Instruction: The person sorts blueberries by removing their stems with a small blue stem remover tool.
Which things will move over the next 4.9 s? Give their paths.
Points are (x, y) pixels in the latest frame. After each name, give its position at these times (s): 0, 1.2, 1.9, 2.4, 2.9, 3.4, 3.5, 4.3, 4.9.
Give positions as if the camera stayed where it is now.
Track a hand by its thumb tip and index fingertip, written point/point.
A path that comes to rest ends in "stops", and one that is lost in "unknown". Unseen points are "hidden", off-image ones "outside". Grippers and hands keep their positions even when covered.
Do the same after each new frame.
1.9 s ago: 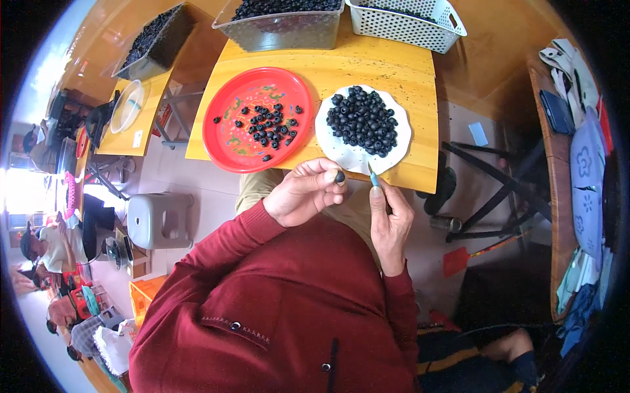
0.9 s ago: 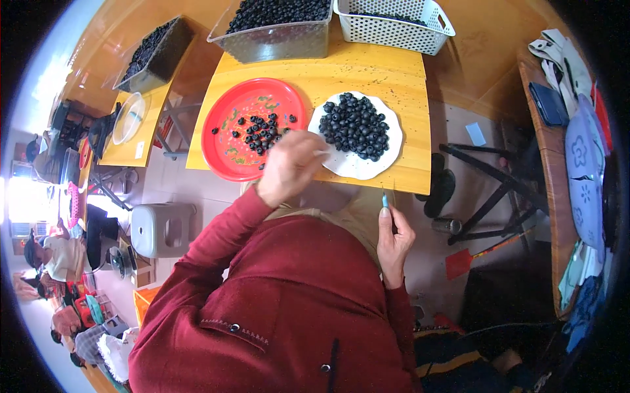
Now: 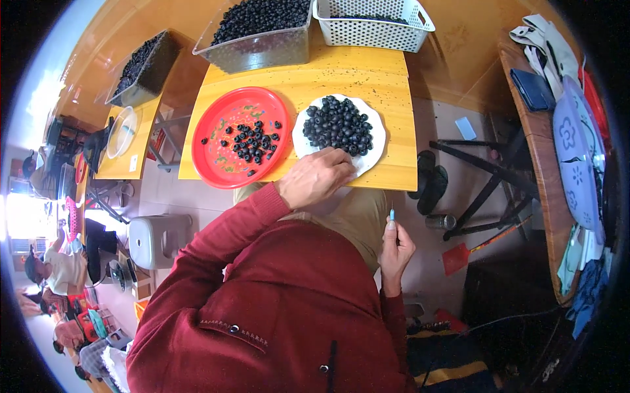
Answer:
small blue stem remover tool: (392, 214) (352, 193) (329, 196) (349, 187) (345, 191) (332, 194) (330, 192) (345, 191) (364, 202)
blueberry: hidden (320, 171) (318, 185) (313, 200) (310, 190) (309, 192) (311, 194) (266, 155) hidden
left hand: (346, 180)/(350, 172) (310, 173)/(315, 165) (306, 183)/(311, 177) (305, 195)/(306, 190) (300, 190)/(303, 183) (298, 190)/(301, 184) (300, 193)/(303, 187) (256, 160)/(254, 152) (313, 177)/(314, 170)
right hand: (390, 224)/(387, 221) (353, 202)/(353, 195) (330, 205)/(335, 195) (349, 197)/(352, 188) (345, 201)/(347, 189) (329, 204)/(331, 191) (323, 203)/(326, 190) (332, 202)/(329, 196) (350, 212)/(347, 208)

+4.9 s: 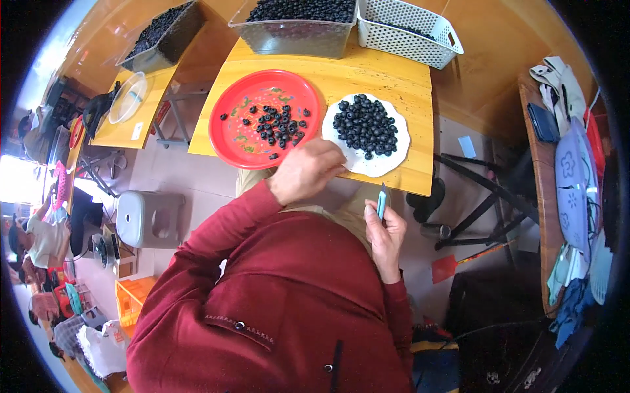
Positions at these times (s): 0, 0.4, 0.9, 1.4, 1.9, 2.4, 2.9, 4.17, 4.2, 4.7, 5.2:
small blue stem remover tool: (382, 200) (391, 212) (392, 213) (394, 216) (392, 216) (394, 218) (399, 219) (380, 173) (379, 172) (373, 167) (360, 189)
left hand: (339, 169)/(340, 162) (368, 178)/(370, 159) (368, 183)/(367, 161) (358, 179)/(368, 161) (355, 178)/(364, 165) (361, 181)/(364, 171) (360, 166)/(365, 156) (350, 174)/(350, 162) (349, 175)/(349, 162) (348, 184)/(341, 171) (345, 183)/(337, 169)
right hand: (369, 208)/(365, 204) (377, 218)/(374, 211) (378, 219)/(375, 212) (381, 220)/(378, 214) (381, 220)/(377, 216) (382, 222)/(378, 218) (387, 223)/(382, 218) (368, 179)/(367, 177) (365, 177)/(364, 175) (359, 177)/(353, 180) (359, 196)/(366, 184)

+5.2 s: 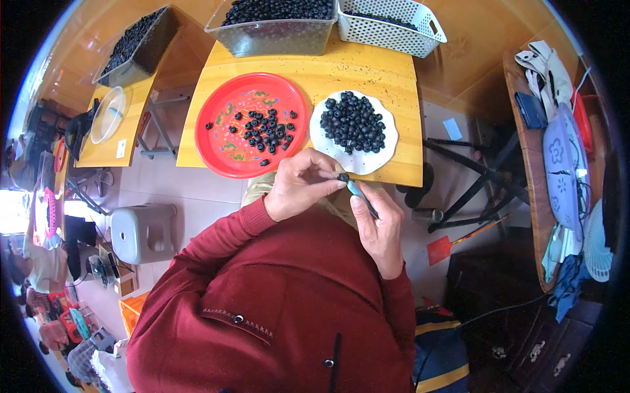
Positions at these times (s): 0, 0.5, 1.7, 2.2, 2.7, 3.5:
small blue stem remover tool: (354, 189) (356, 195) (369, 204) (376, 196) (379, 200) (382, 208)
blueberry: (344, 178) (343, 184) (346, 195) (310, 161) hidden hidden
left hand: (339, 184)/(331, 171) (339, 188)/(326, 178) (339, 200)/(317, 188) (305, 168)/(305, 159) (332, 167)/(333, 149) (337, 175)/(343, 168)
right hand: (355, 196)/(360, 183) (357, 202)/(362, 188) (367, 212)/(371, 196) (375, 206)/(373, 195) (379, 208)/(375, 201) (382, 217)/(378, 208)

